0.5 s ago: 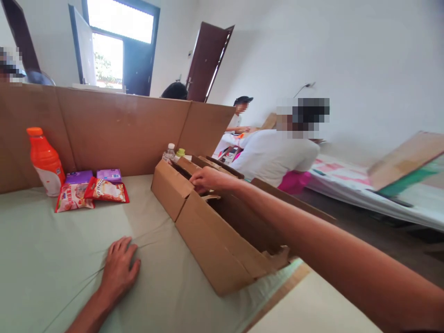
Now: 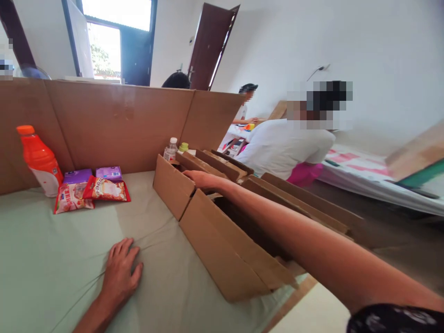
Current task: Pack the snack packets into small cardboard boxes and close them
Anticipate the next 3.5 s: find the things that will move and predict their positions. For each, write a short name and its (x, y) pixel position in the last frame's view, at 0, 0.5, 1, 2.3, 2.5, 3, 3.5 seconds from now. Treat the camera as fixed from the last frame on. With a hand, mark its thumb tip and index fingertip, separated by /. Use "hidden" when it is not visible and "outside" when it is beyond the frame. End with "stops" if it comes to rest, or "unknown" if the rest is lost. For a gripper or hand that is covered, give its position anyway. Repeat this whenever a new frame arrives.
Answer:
small red snack packet: hidden hidden (177, 150) (89, 161) stops
left hand: (135, 264)/(139, 251) (138, 271)/(142, 257) (141, 272)/(143, 261) (140, 249)/(142, 239) (193, 231)/(198, 217) (250, 206)/(261, 211) (246, 210)/(260, 217)
right hand: (182, 187)/(177, 183) (175, 175)/(178, 174) (182, 147)/(180, 150) (301, 189)/(285, 191) (285, 201)/(271, 204) (270, 212)/(267, 211) (264, 196)/(267, 202)

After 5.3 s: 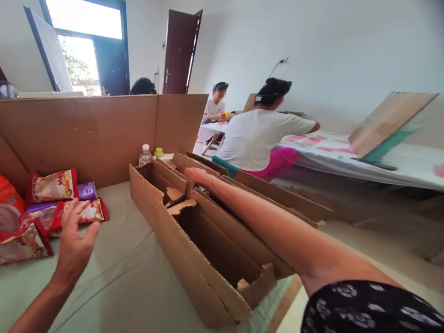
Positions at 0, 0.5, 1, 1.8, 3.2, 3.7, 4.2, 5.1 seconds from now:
large rice cracker bag: hidden hidden hidden (148, 163) (68, 237) stops
left hand: (96, 218)/(90, 203) (185, 200)/(192, 189) (184, 190)/(185, 183) (129, 199)/(129, 192) (124, 253)/(126, 248) (131, 263)/(127, 254) (135, 265)/(129, 255) (109, 286)/(110, 278)

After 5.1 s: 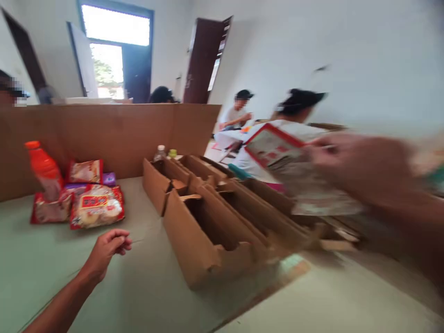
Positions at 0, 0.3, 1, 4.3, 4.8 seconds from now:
white and red snack pouch: (298, 169) (203, 182) (74, 199) stops
purple tissue pack: hidden hidden hidden (208, 162) (143, 158)
left hand: (128, 239)/(128, 237) (103, 240)/(103, 243) (100, 246)/(103, 243) (132, 228)/(135, 230) (133, 239)/(135, 239)

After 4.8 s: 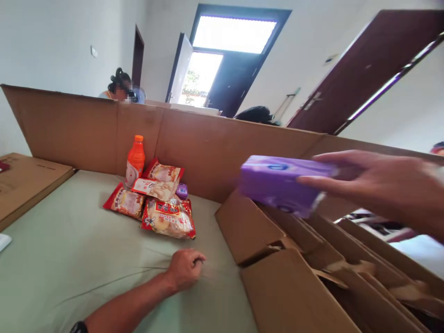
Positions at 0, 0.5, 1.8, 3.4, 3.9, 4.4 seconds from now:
purple tissue pack: (284, 183) (150, 180) (153, 177) stops
small cardboard box: (298, 296) (298, 296) hidden (115, 241) (125, 242) (148, 249)
left hand: (203, 260)/(204, 261) (109, 217)/(110, 204) (114, 221)/(116, 212) (66, 250)/(78, 240) unknown
right hand: (275, 173)/(288, 161) (160, 189)/(156, 182) unknown

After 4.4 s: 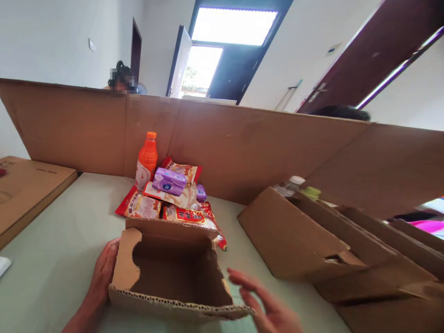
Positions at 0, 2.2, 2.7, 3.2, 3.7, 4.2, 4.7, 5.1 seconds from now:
purple tissue pack: (170, 181) (252, 239) (263, 308) (219, 290) (170, 270) (164, 274) (172, 277) hidden
small cardboard box: (172, 268) (173, 269) (167, 266) (173, 273) (181, 283) (179, 286) (179, 284) (181, 288)
left hand: (117, 243)/(126, 240) (123, 246)/(128, 253) (114, 242)/(118, 241) (107, 278)/(121, 228) (141, 317)/(127, 233) (142, 319)/(133, 236) (139, 299)/(126, 244) (135, 268)/(128, 236)
right hand: (238, 290)/(226, 280) (248, 248)/(256, 213) (257, 310)/(249, 265) unknown

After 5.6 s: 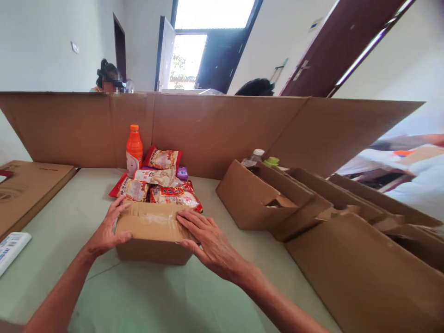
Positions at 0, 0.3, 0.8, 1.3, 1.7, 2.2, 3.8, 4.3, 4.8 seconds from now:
small cardboard box: (154, 232) (158, 242) (102, 247) (28, 171) (46, 166) (62, 158) stops
small cardboard box: (253, 197) (253, 197) (253, 197) (253, 197) (253, 197) (253, 197) hidden (273, 265) (238, 279)
left hand: (132, 234)/(131, 205) (133, 275)/(133, 226) (81, 266)/(75, 239) (27, 184)/(6, 177) (39, 172)/(24, 168) (55, 179)/(40, 170) (145, 243)/(146, 231) (206, 248)/(198, 212) (177, 272)/(179, 246)
right hand: (182, 241)/(173, 219) (189, 243)/(176, 222) (144, 213)/(138, 199) (123, 235)/(119, 233) (125, 239)/(121, 238) (123, 237)/(118, 234) unknown

